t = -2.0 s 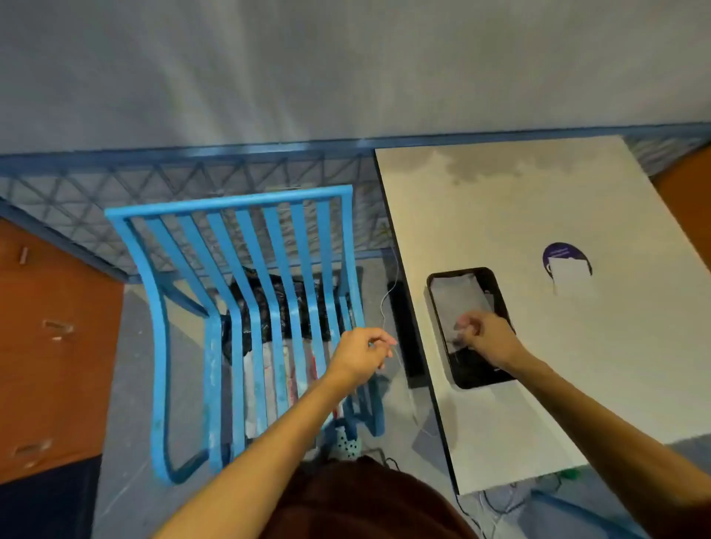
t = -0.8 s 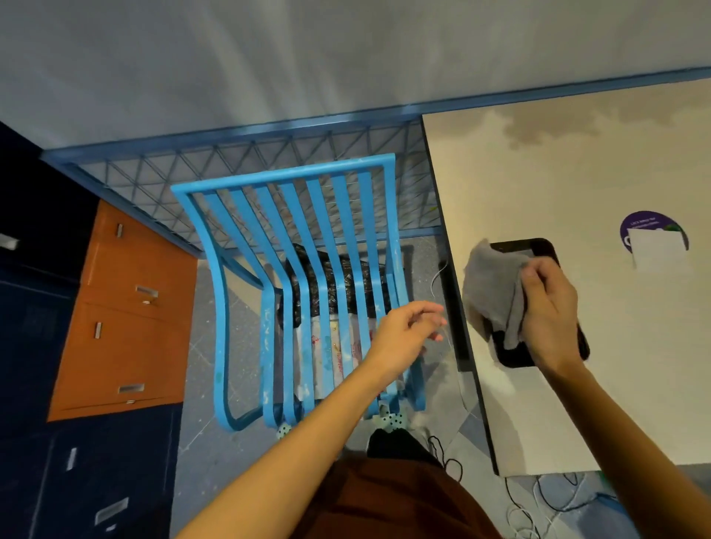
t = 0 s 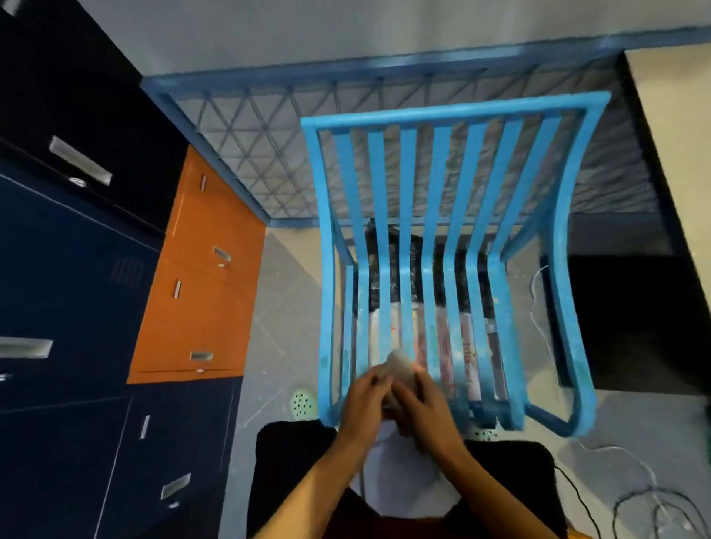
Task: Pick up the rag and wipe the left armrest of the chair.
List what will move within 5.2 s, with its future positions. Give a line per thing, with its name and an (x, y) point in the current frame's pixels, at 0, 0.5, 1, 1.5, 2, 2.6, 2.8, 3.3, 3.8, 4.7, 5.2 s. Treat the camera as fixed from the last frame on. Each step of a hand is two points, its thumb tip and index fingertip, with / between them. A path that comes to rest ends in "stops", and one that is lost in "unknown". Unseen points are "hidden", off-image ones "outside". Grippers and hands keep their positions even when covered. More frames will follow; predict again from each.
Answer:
gray rag: (400, 373) (383, 402) (377, 444) (327, 390) (318, 377) (321, 353) (321, 364) (318, 366) (320, 363) (320, 349) (318, 389)
left hand: (389, 380)/(397, 370) (381, 410)/(382, 393) (377, 454)/(380, 437) (334, 406)/(318, 386) (334, 393)/(337, 390) (332, 383)/(334, 391) (300, 382)/(329, 385) (298, 384)/(319, 380) (297, 386)/(323, 381) (298, 382)/(322, 380) (281, 377)/(299, 369)
right hand: (393, 380)/(393, 368) (386, 392)/(374, 392) (376, 426)/(366, 426) (335, 390)/(319, 383) (337, 390)/(313, 384) (333, 369)/(314, 360) (327, 390)/(313, 376) (311, 393)/(306, 384) (312, 388)/(307, 381) (319, 372)/(309, 363) (323, 421)/(308, 408)

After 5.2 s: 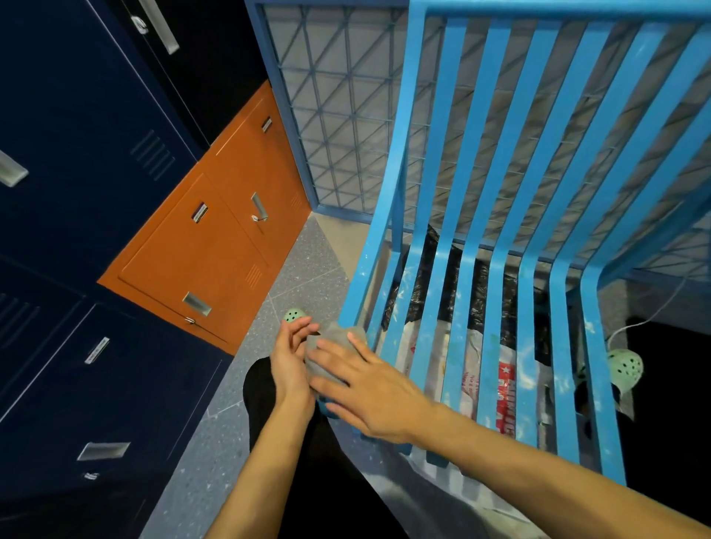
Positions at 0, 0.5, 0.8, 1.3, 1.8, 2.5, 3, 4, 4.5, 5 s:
gray rag: (333, 350) (344, 297) (342, 312) (354, 288) (365, 246) (359, 270) (340, 322) (340, 344) (334, 356) (350, 277)
left hand: (286, 322)/(313, 321) (317, 313)/(329, 311) (320, 296)/(335, 293) (325, 289)/(340, 282) (322, 287)/(342, 286) (314, 290)/(339, 289) (304, 292)/(332, 295) (307, 342)/(316, 338) (303, 332)/(313, 325) (342, 289)/(351, 287)
right hand: (327, 399)/(310, 373) (341, 315)/(330, 301) (343, 345)/(328, 318) (346, 322)/(339, 291) (369, 265)/(357, 246) (362, 288)/(347, 269) (339, 361)/(324, 335) (330, 377)/(325, 343) (331, 387)/(315, 361) (352, 286)/(343, 269)

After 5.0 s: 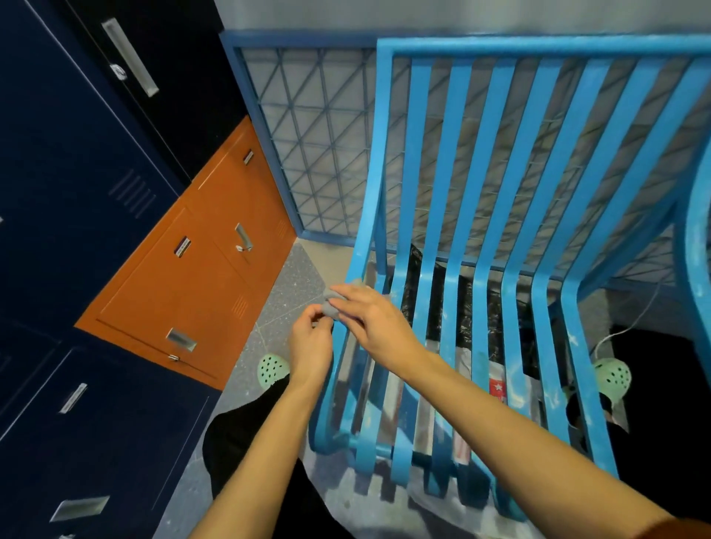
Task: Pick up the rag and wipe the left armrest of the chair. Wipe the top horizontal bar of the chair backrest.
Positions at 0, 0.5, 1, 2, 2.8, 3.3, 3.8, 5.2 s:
gray rag: (334, 304) (349, 234) (361, 229) (376, 144) (380, 131) (367, 205) (378, 123) (374, 123)
left hand: (327, 317)/(336, 315) (349, 266)/(344, 261) (362, 258)/(358, 259) (368, 226)/(358, 211) (363, 222)/(370, 220) (359, 226)/(366, 237) (367, 214)/(364, 196) (360, 214)/(367, 218)
right hand: (337, 314)/(328, 297) (353, 251)/(352, 253) (370, 252)/(349, 238) (385, 165)/(360, 162) (388, 153)/(364, 137) (378, 233)/(358, 214) (388, 155)/(364, 140) (385, 154)/(365, 146)

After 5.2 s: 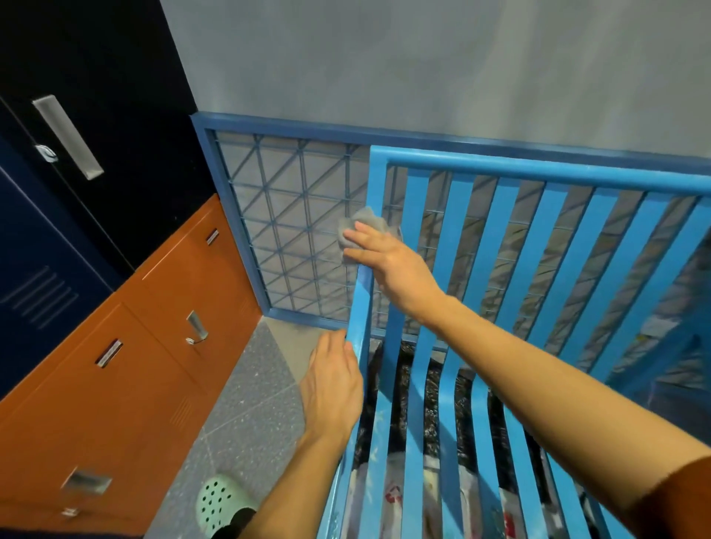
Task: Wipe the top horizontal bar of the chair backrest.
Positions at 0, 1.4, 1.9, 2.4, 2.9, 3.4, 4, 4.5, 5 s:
gray rag: (362, 230) (365, 220) (358, 153) (373, 185) (375, 186) (383, 193) (393, 202) (484, 189) hidden
left hand: (344, 340)/(352, 342) (351, 321)/(351, 306) (367, 184)/(370, 180) (346, 148)/(363, 134) (369, 116)/(388, 110) (382, 139)/(399, 145) (381, 131)/(401, 148) (381, 136)/(391, 144) (382, 136)/(392, 139)
right hand: (374, 264)/(350, 254) (379, 243)/(344, 231) (363, 176)/(356, 155) (379, 141)/(380, 144) (383, 140)/(384, 136) (393, 149)/(393, 139) (398, 147)/(401, 145) (494, 152)/(494, 165) (535, 143)/(531, 167)

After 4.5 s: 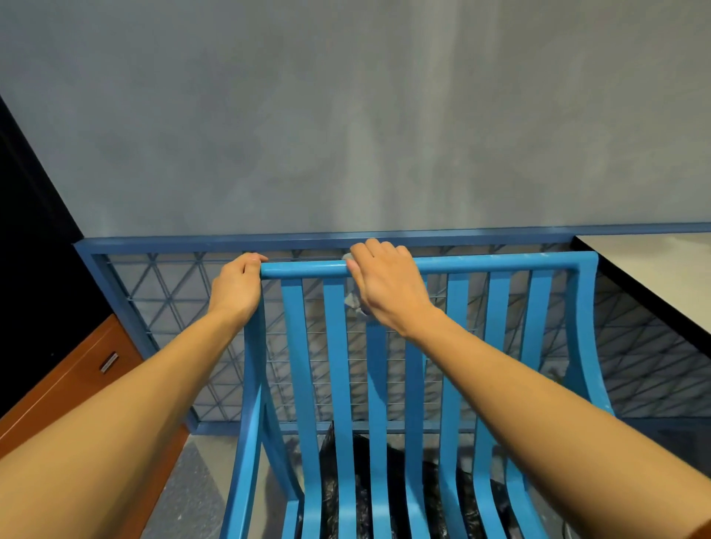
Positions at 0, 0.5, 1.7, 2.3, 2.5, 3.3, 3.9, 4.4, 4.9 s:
gray rag: (354, 289) hidden (322, 292) (453, 285) (459, 258) (388, 267) (504, 283) (545, 281) (528, 258)
left hand: (248, 254)/(265, 257) (248, 256)/(265, 253) (250, 253)/(264, 266) (318, 257)/(322, 269) (316, 255)/(320, 269) (334, 247)/(333, 262) (468, 263)/(457, 244) (491, 268)/(476, 243) (472, 248)/(466, 229)
right hand: (353, 257)/(360, 265) (386, 245)/(394, 263) (322, 271)/(322, 259) (458, 268)/(453, 252) (463, 258)/(460, 258) (394, 276)/(393, 258) (509, 261)/(506, 254) (560, 252)/(552, 253) (480, 267)/(475, 259)

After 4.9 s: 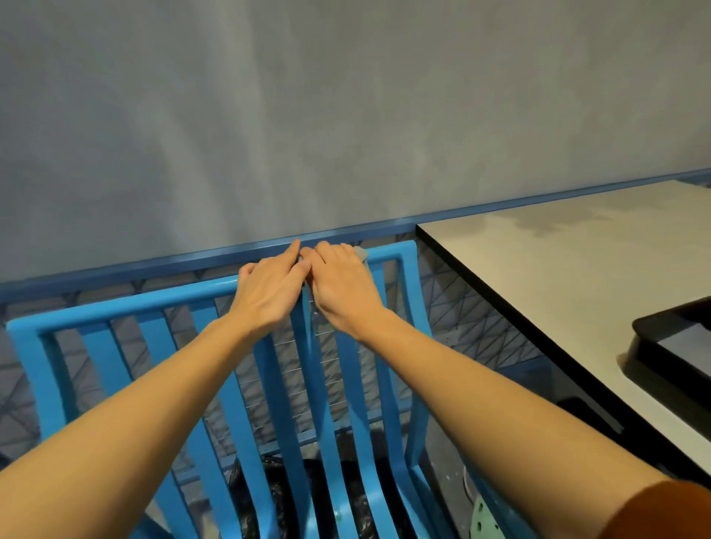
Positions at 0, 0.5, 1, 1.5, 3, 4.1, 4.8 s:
gray rag: (358, 256) (381, 262) (396, 256) (423, 254) (401, 278) (402, 305) (401, 288)
left hand: (299, 255)/(297, 235) (329, 265)/(315, 249) (360, 263)/(347, 241) (359, 264)/(347, 239) (398, 253)/(389, 232) stops
right hand: (315, 272)/(311, 263) (384, 244)/(375, 244) (412, 239)/(407, 224) (436, 236)/(422, 244) (397, 255)/(409, 238) (408, 288)/(410, 283) (417, 261)/(409, 259)

